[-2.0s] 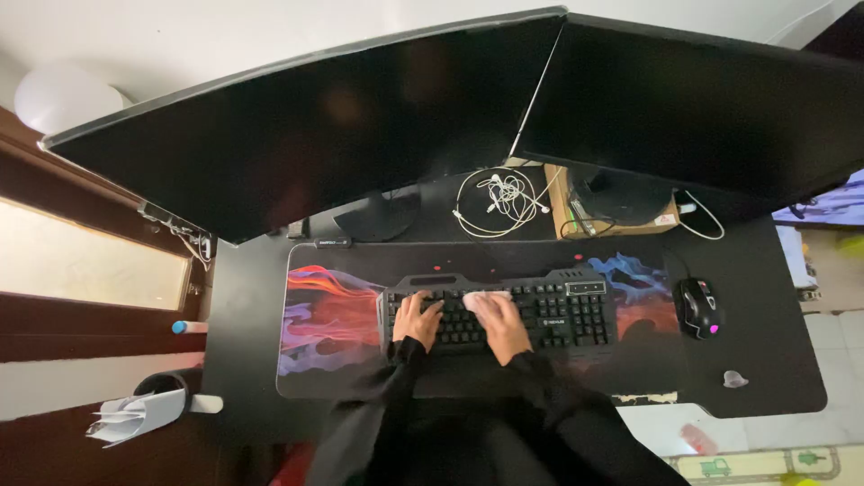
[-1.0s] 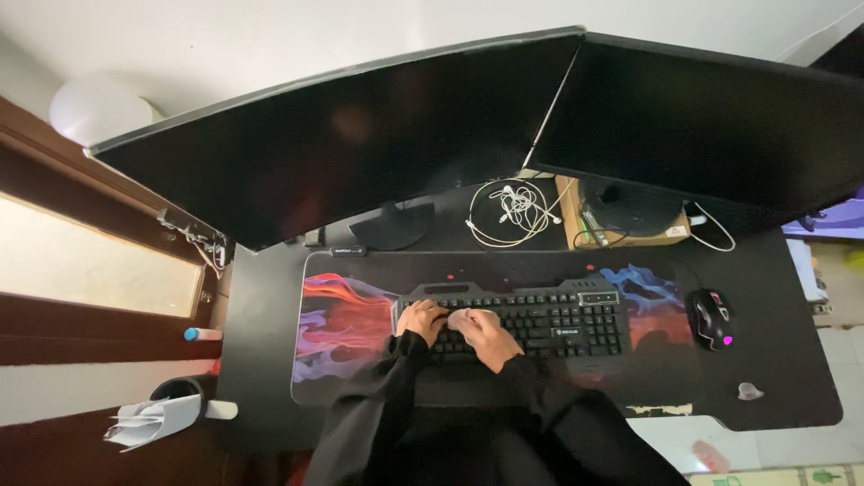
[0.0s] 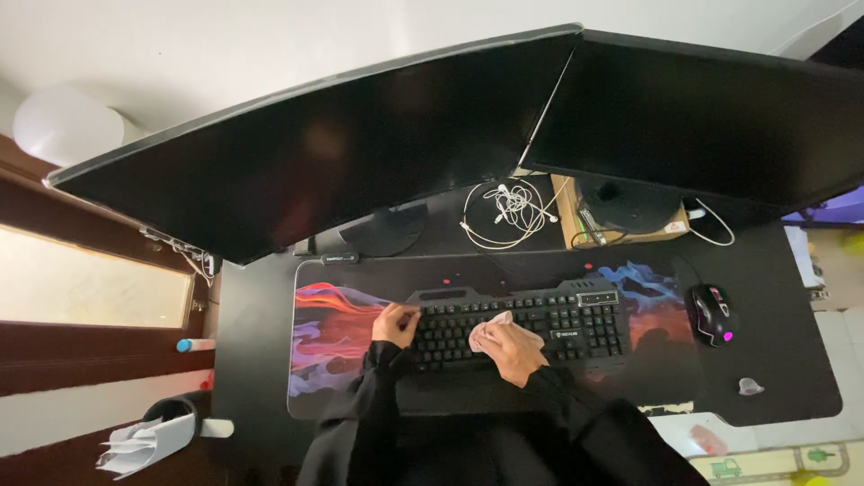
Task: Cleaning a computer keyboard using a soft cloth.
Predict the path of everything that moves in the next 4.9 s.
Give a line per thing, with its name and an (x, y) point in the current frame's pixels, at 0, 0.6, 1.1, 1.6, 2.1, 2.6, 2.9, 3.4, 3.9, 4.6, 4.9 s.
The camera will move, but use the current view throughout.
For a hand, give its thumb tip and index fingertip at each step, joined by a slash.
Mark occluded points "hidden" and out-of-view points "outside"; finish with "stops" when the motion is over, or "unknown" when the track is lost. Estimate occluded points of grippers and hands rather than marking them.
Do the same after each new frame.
pale pink cloth: (495, 333) (446, 344) (466, 344) (472, 342) (439, 332) (418, 316) (411, 302) (404, 293) (444, 288) (406, 284) (419, 288)
left hand: (419, 313)/(417, 309) (396, 307)/(400, 298) (395, 308)/(396, 301) (401, 309)/(393, 297) (404, 312)/(397, 295) (402, 312)/(400, 293) (399, 314)/(398, 294) (400, 309)/(395, 297) (404, 311)/(398, 296) (388, 302)/(389, 292) (395, 304)/(391, 295)
right hand: (488, 350)/(478, 336) (446, 367)/(428, 358) (456, 371)/(443, 362) (462, 365)/(447, 358) (435, 359)/(419, 349) (416, 329)/(406, 326) (411, 314)/(400, 299) (396, 303)/(390, 304) (452, 295)/(438, 291) (396, 318)/(397, 316) (428, 317)/(403, 314)

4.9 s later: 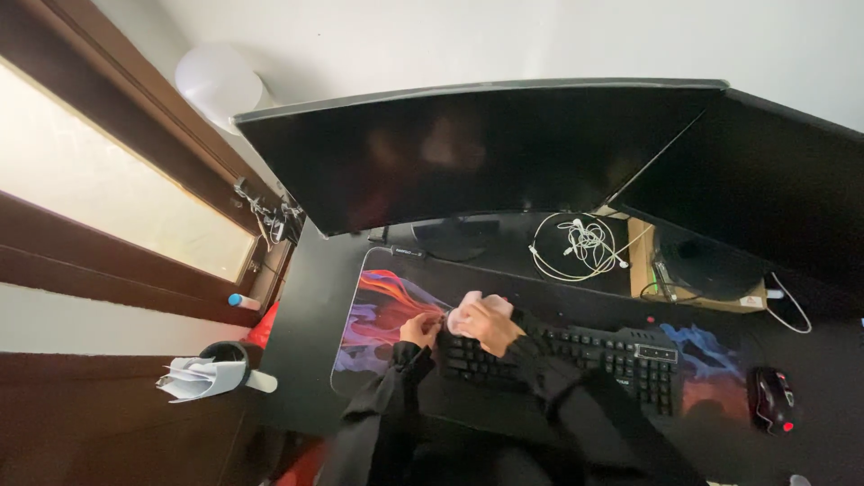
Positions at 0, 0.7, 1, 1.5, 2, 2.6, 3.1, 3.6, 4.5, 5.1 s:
pale pink cloth: (475, 311) (483, 293) (488, 303) (558, 320) (487, 307) (540, 316) (494, 306) (561, 327) (558, 324) (560, 345)
left hand: (440, 321)/(438, 311) (441, 328)/(438, 311) (445, 327)/(444, 306) (452, 333)/(450, 307) (456, 332)/(453, 310) (460, 331)/(447, 310) (467, 345)/(454, 308) (472, 333)/(451, 316) (468, 338)/(450, 320) (471, 341)/(451, 322)
right hand: (476, 341)/(454, 331) (484, 299)/(474, 294) (478, 321)/(470, 316) (561, 331)/(551, 321) (467, 323)/(465, 322) (537, 326)/(531, 320) (478, 318)/(465, 310) (561, 342)/(554, 333) (552, 336)/(545, 329) (550, 353)/(535, 344)

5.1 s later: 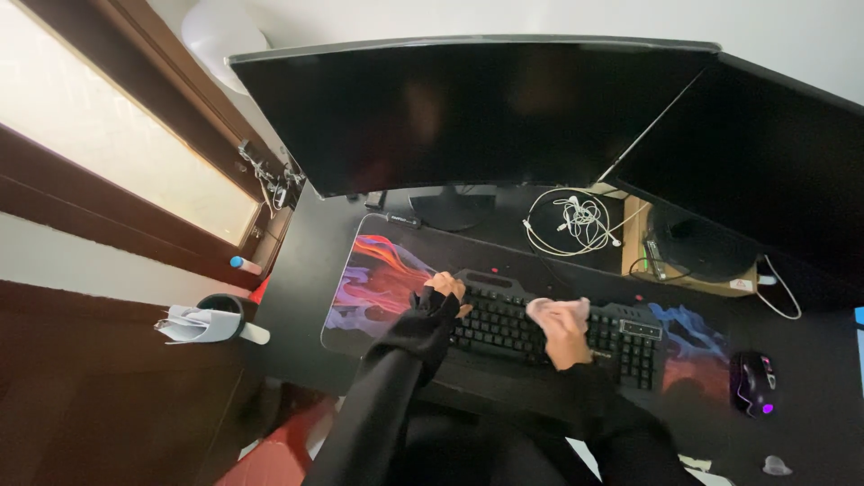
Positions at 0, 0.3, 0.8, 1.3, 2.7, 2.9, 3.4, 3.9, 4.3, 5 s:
pale pink cloth: (556, 312) (549, 308) (582, 316) (573, 315) (592, 305) (597, 305) (563, 298) (618, 307) (603, 305) (645, 326)
left hand: (470, 308)/(452, 288) (467, 303)/(448, 289) (506, 325)/(506, 299) (505, 330)/(513, 303) stops
right hand: (546, 320)/(532, 310) (542, 331)/(534, 317) (563, 340)/(575, 320) (572, 338)/(559, 317) (592, 328)/(582, 311) (595, 316)/(591, 308) (538, 306)/(543, 305) (620, 324)/(612, 316) (595, 321)/(586, 318) (643, 335)/(640, 317)

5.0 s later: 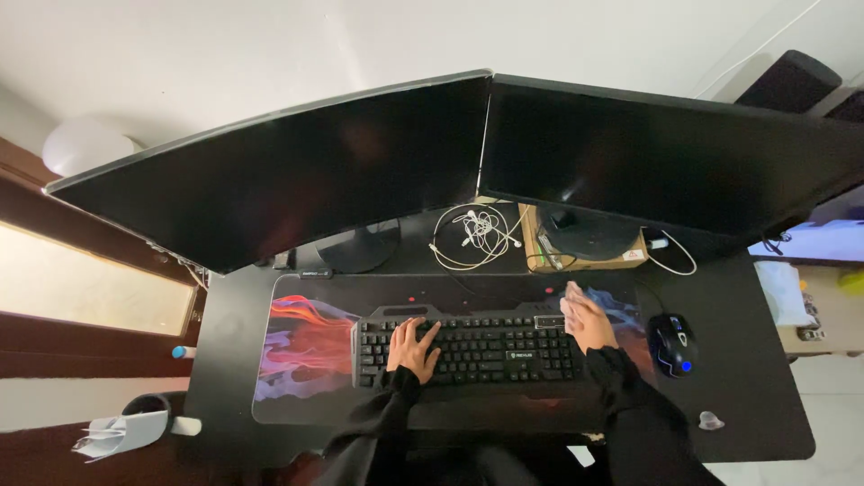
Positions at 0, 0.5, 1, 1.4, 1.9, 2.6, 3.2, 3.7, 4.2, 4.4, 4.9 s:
pale pink cloth: (572, 306) (591, 362) (584, 317) (589, 341) (582, 353) (584, 349) (579, 345) (583, 354) (586, 356) (580, 353) (579, 348)
right hand: (573, 315)/(565, 299) (586, 375)/(585, 359) (579, 327)/(575, 308) (581, 353)/(580, 331) (575, 356)/(578, 340) (573, 345)/(580, 338) (572, 339)/(582, 334) (571, 342)/(580, 336) (579, 338)/(587, 333) (574, 347)/(578, 338) (574, 330)/(574, 320)

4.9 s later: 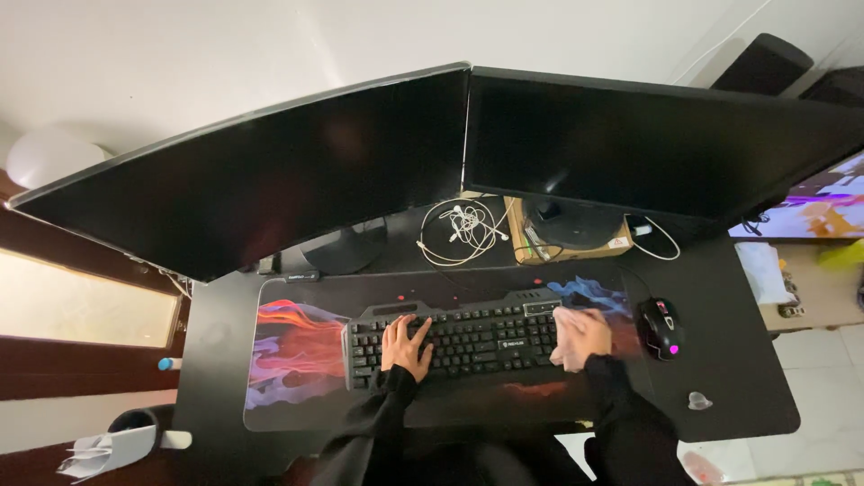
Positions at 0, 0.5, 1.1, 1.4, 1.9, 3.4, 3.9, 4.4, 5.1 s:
pale pink cloth: (570, 337) (569, 339) (565, 337) (562, 332) (557, 330) (546, 333) (545, 334) (547, 344) (547, 347)
right hand: (564, 320)/(564, 310) (567, 312)/(571, 308) (562, 316)/(569, 312) (560, 318)/(570, 301) (549, 309)/(560, 306) (533, 323)/(533, 313) (539, 319)/(539, 311) (540, 332)/(537, 322) (537, 335)/(534, 326)

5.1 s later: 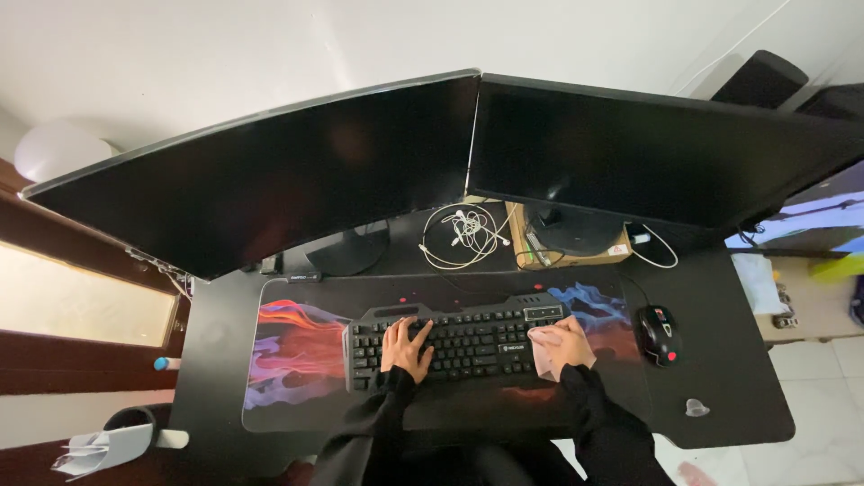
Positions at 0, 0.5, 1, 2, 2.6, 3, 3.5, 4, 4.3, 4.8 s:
pale pink cloth: (545, 350) (549, 352) (551, 354) (552, 359) (555, 364) (559, 368) (556, 353) (554, 350) (558, 344) (550, 339)
right hand: (535, 339)/(532, 329) (538, 347)/(531, 339) (540, 344)/(537, 337) (544, 339)/(551, 337) (551, 351)/(559, 344) (559, 350)/(568, 348) (552, 332)/(563, 328) (561, 334)/(566, 323) (564, 319)/(568, 322) (553, 312)/(559, 311)

